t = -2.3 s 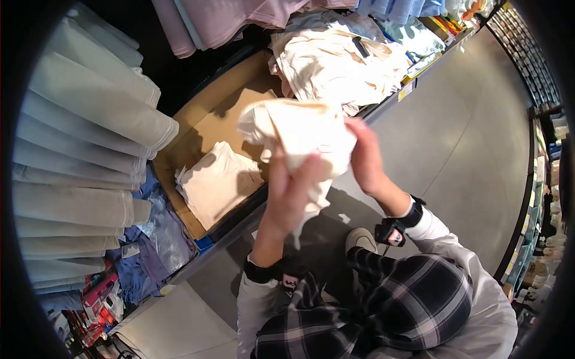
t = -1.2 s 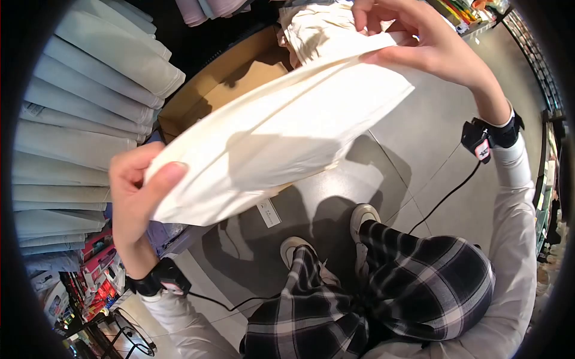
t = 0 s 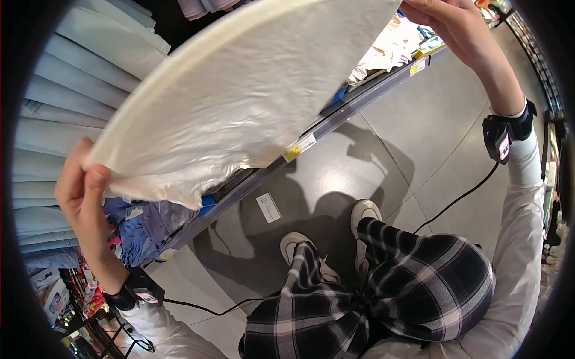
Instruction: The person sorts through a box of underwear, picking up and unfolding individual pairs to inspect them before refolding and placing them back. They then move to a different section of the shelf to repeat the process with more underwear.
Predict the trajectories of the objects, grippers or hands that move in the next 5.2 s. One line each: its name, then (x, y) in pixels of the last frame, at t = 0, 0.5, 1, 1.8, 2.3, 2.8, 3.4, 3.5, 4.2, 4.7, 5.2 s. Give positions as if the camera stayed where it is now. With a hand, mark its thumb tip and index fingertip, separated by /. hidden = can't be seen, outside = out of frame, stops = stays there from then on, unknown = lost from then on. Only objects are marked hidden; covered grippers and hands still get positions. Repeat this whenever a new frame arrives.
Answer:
cream underwear: (238, 94) (265, 78) (256, 85) (263, 65) (233, 58) (236, 59) (264, 55) (278, 37) (412, 60) (293, 66) (275, 63)
left hand: (114, 163)/(112, 147) (72, 136)/(85, 144) (76, 143)/(84, 147) (107, 110)/(111, 86) (63, 93)/(61, 72) (79, 78)/(81, 43) (126, 77)/(124, 63) (113, 89)/(109, 78) (511, 195)/(500, 179) (195, 64)/(199, 68) (169, 75)/(172, 75)
right hand: outside (390, 13)/(380, 19) (398, 31)/(399, 6) outside unknown

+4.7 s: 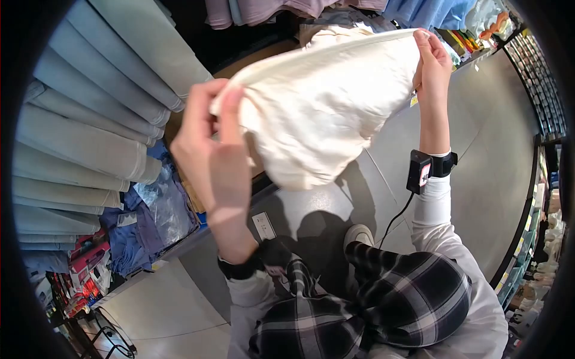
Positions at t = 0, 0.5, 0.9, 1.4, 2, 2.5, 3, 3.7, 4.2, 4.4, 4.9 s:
cream underwear: (319, 103) (303, 98) (308, 109) (324, 106) (327, 120) (337, 119) (348, 113) (337, 81) (252, 32) (283, 76) (306, 121)
left hand: (240, 91)/(239, 93) (200, 91)/(199, 90) (236, 95)/(234, 84) (263, 98)/(260, 97) (323, 116)/(314, 123) (326, 120)/(334, 116) (335, 127)/(323, 119) (285, 62)/(284, 40) (227, 9)/(209, 7) (250, 106)/(254, 95) (275, 131)/(268, 121)
right hand: (418, 31)/(410, 29) (400, 41)/(396, 38) (433, 69)/(423, 57) (434, 66)/(434, 62) (341, 113)/(340, 108) (343, 116)/(340, 107) (381, 92)/(377, 90) (408, 46)/(401, 39) outside (326, 76)/(314, 71) (346, 97)/(338, 90)

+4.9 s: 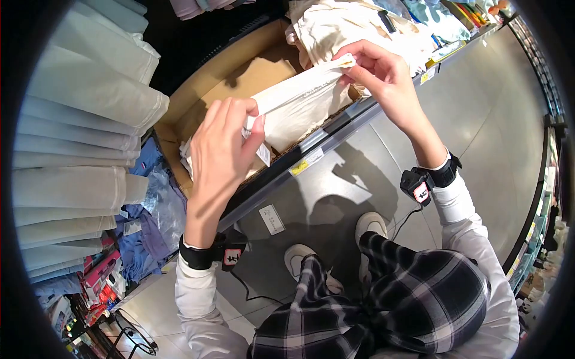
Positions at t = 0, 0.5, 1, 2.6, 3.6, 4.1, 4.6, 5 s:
cream underwear: (298, 103) (306, 101) (316, 108) (244, 38) (270, 67) (262, 67) (239, 34) (268, 63)
left hand: (261, 120)/(249, 111) (268, 123)/(257, 112) (287, 151)/(271, 147) (181, 36)/(175, 16) (231, 94)/(215, 90) (205, 65)/(199, 42) (197, 37)/(190, 31) (200, 45)/(194, 49)
right hand: (348, 69)/(336, 61) (364, 71)/(350, 60) (370, 73)/(357, 61) outside (311, 11)/(302, 11) (287, 6)/(283, 8) outside outside

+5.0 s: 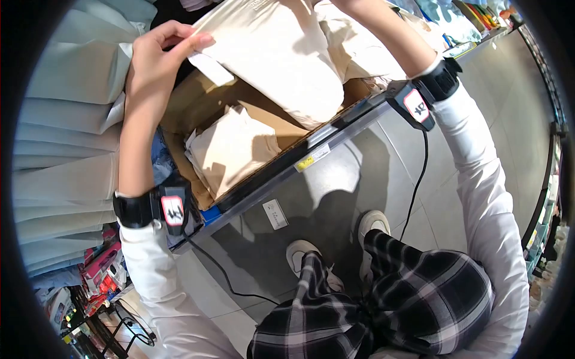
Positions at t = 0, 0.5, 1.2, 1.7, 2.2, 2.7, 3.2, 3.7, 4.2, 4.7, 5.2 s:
cream underwear: (279, 54) (275, 61) (288, 92) (292, 94) (280, 83) (282, 88) (286, 100) (292, 92) (289, 100) (293, 102) (291, 107)
left hand: (208, 34)/(201, 38) (242, 99)/(251, 81) (270, 127)/(266, 118) (261, 118)/(253, 115) (244, 84)/(233, 85) (249, 91)/(237, 91) (245, 102)/(237, 105) (263, 121)/(255, 112) (252, 121)/(243, 116) (263, 122)/(259, 116) (257, 132)/(250, 127)
right hand: outside (330, 59)/(325, 56) (337, 78)/(333, 71) (341, 66)/(332, 65) (321, 55)/(309, 55) (320, 69)/(323, 64) (325, 83)/(328, 79) (329, 58)/(327, 59) (324, 88)/(330, 84) (329, 107)/(325, 89) (329, 121)/(335, 107)

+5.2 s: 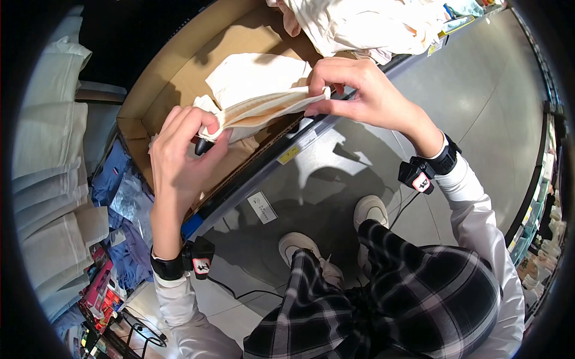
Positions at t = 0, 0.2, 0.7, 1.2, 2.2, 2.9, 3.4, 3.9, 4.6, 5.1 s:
cream underwear: (261, 96) (259, 97) (256, 97) (255, 93) (240, 95) (238, 309) (284, 335) (278, 208) (266, 177) (281, 202)
left hand: (221, 134)/(209, 130) (221, 133)/(212, 127) (223, 135)/(205, 131) (209, 123)/(217, 110) (134, 131)/(130, 109) (110, 288)/(96, 276) (97, 297)/(92, 291) (137, 237)/(129, 244) (116, 206)/(112, 210) (85, 219)/(80, 227)
right hand: (314, 111)/(320, 91) (315, 105)/(312, 83) (313, 109)/(304, 92) (307, 85)/(311, 81) (384, 28)/(371, 20) unknown

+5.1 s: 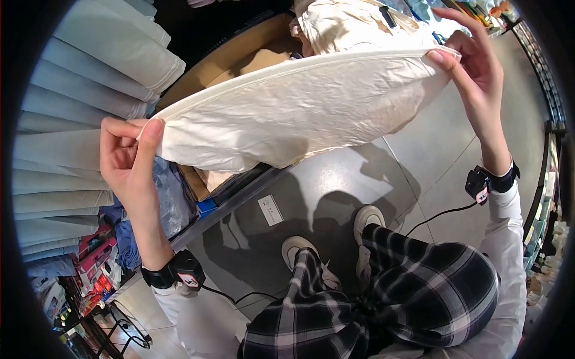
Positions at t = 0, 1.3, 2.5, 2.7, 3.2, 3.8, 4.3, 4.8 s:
cream underwear: (301, 108) (341, 106) (328, 102) (320, 97) (300, 92) (305, 97) (323, 120) (313, 113)
left hand: (152, 126)/(142, 134) (321, 149)/(311, 134) (239, 150)/(236, 148) (222, 141)/(219, 140) (182, 119)/(172, 128) (216, 121)/(208, 120) (338, 151)/(340, 123) (316, 126)/(316, 114)
right hand: (437, 51)/(437, 37) (401, 49)/(404, 39) (433, 37)/(435, 34) (437, 40)/(439, 35) (420, 43)/(417, 39) (409, 51)/(381, 35) (344, 103)/(350, 100) (337, 118)/(331, 111)

